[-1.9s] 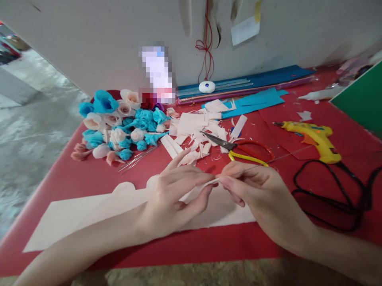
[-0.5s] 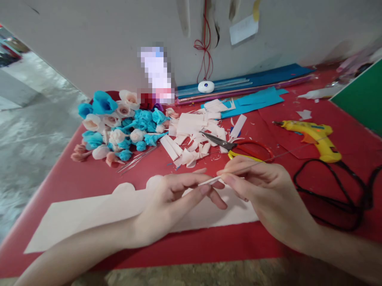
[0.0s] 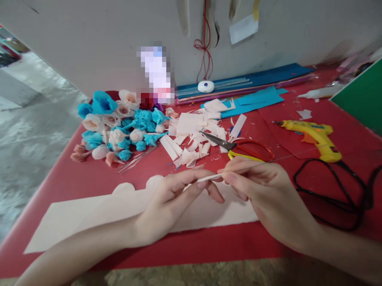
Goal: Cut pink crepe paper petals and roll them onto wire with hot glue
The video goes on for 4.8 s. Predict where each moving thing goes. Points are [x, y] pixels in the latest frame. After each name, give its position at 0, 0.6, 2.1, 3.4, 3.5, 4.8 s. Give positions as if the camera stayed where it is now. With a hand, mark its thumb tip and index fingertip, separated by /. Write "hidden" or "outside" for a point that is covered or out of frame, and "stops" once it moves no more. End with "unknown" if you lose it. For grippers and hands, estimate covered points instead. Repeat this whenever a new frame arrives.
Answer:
thin wire with rolled pink paper tip: [214, 177] [215, 177] [217, 182] [216, 187] [217, 187] [219, 192]
left hand: [206, 183]/[226, 179] [203, 188]/[225, 179] [215, 184]/[222, 190] [216, 191]/[219, 201] [218, 192]/[220, 202] [213, 198]/[223, 210]
right hand: [222, 174]/[225, 186] [224, 174]/[225, 182] [218, 177]/[221, 186] [216, 183]/[219, 190] [218, 182]/[222, 189] [219, 195]/[217, 199]

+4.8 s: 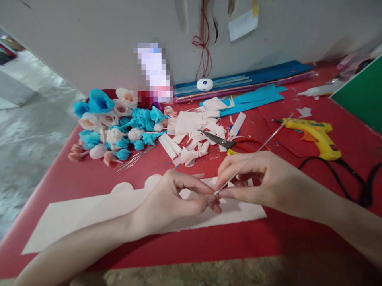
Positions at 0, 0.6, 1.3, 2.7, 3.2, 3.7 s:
thin wire with rolled pink paper tip: [218, 191] [217, 192] [221, 184] [208, 185] [208, 180] [219, 199]
left hand: [212, 197]/[221, 210] [215, 196]/[221, 204] [212, 184]/[222, 196] [208, 182]/[207, 186] [210, 180]/[216, 184] [212, 189]/[224, 193]
right hand: [218, 194]/[216, 198] [218, 187]/[219, 197] [225, 172]/[227, 178] [210, 191]/[214, 204] [220, 182]/[223, 197] [233, 198]/[235, 211]

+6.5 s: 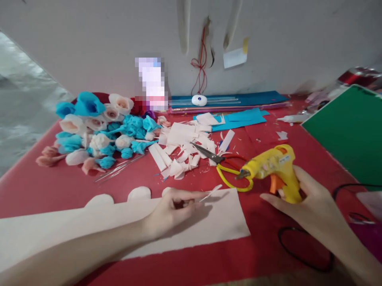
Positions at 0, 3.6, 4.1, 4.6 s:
yellow hot glue gun: [277, 164] hidden hidden [289, 149]

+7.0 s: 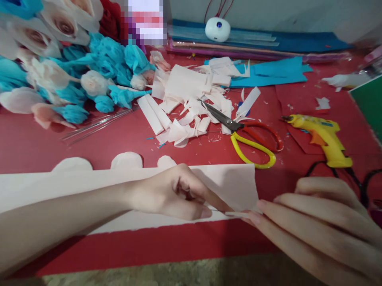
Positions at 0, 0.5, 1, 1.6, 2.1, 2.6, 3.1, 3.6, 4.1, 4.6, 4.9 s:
thin wire with rolled pink paper tip: [236, 214] [240, 214] [239, 218] [239, 218] [244, 203] [248, 170] [271, 175] [240, 191] [238, 194] [235, 196] [234, 197]
left hand: [208, 217]/[229, 214] [207, 217]/[231, 215] [210, 219]/[234, 218] [211, 219]/[234, 218] [216, 214]/[238, 212] [229, 187]/[229, 194] [240, 202]/[244, 186] [229, 196]/[246, 200] [232, 206]/[246, 212] [233, 203]/[241, 212] [232, 201]/[236, 209]

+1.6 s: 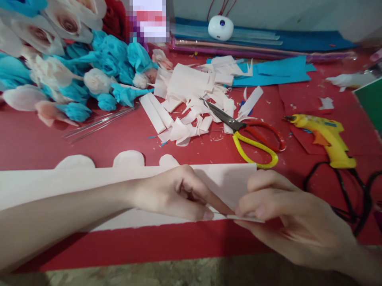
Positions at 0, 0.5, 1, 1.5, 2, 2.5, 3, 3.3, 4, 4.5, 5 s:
thin wire with rolled pink paper tip: [242, 218] [247, 202] [252, 169] [276, 174] [244, 190] [242, 193] [239, 195] [237, 196] [236, 200] [232, 200] [231, 200]
left hand: [214, 218]/[236, 218] [219, 213]/[240, 212] [232, 186]/[233, 193] [244, 201]/[249, 185] [233, 195]/[251, 198] [236, 205]/[251, 210] [236, 201]/[245, 211] [235, 200]/[239, 208] [232, 203]/[236, 212] [229, 202]/[234, 208] [229, 203]/[233, 209]
right hand: [248, 211]/[252, 225] [240, 211]/[247, 185] [235, 183]/[233, 186] [244, 194]/[250, 207] [224, 211]/[251, 227] [223, 212]/[255, 231] [226, 219]/[257, 236] [229, 220]/[262, 236] [229, 225]/[259, 243] [230, 226]/[260, 240] [231, 225]/[261, 238]

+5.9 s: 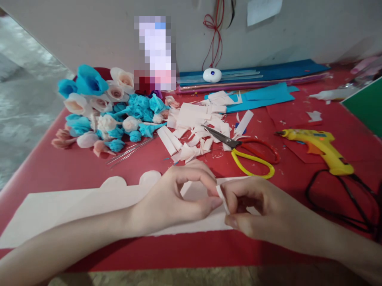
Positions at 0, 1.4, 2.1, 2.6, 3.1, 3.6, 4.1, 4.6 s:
thin wire with rolled pink paper tip: [223, 200] [216, 185] [219, 186] [218, 175] [210, 189] [210, 189] [210, 189] [209, 180]
small pink crepe paper petal: hidden [181, 179] [181, 179] [181, 179] [181, 179] [181, 180] [183, 179] [186, 170]
left hand: [219, 200]/[219, 205] [211, 180]/[211, 191] [213, 181]/[218, 188] [198, 161]/[184, 181] [181, 179]/[183, 183] [182, 178]/[178, 183] [181, 180]/[183, 184] [185, 165]/[190, 169]
right hand: [229, 219]/[247, 222] [226, 201]/[229, 207] [222, 194]/[220, 213] [223, 182]/[220, 202] [207, 190]/[204, 203] [206, 191]/[204, 205] [206, 191]/[204, 206] [210, 189]/[206, 206]

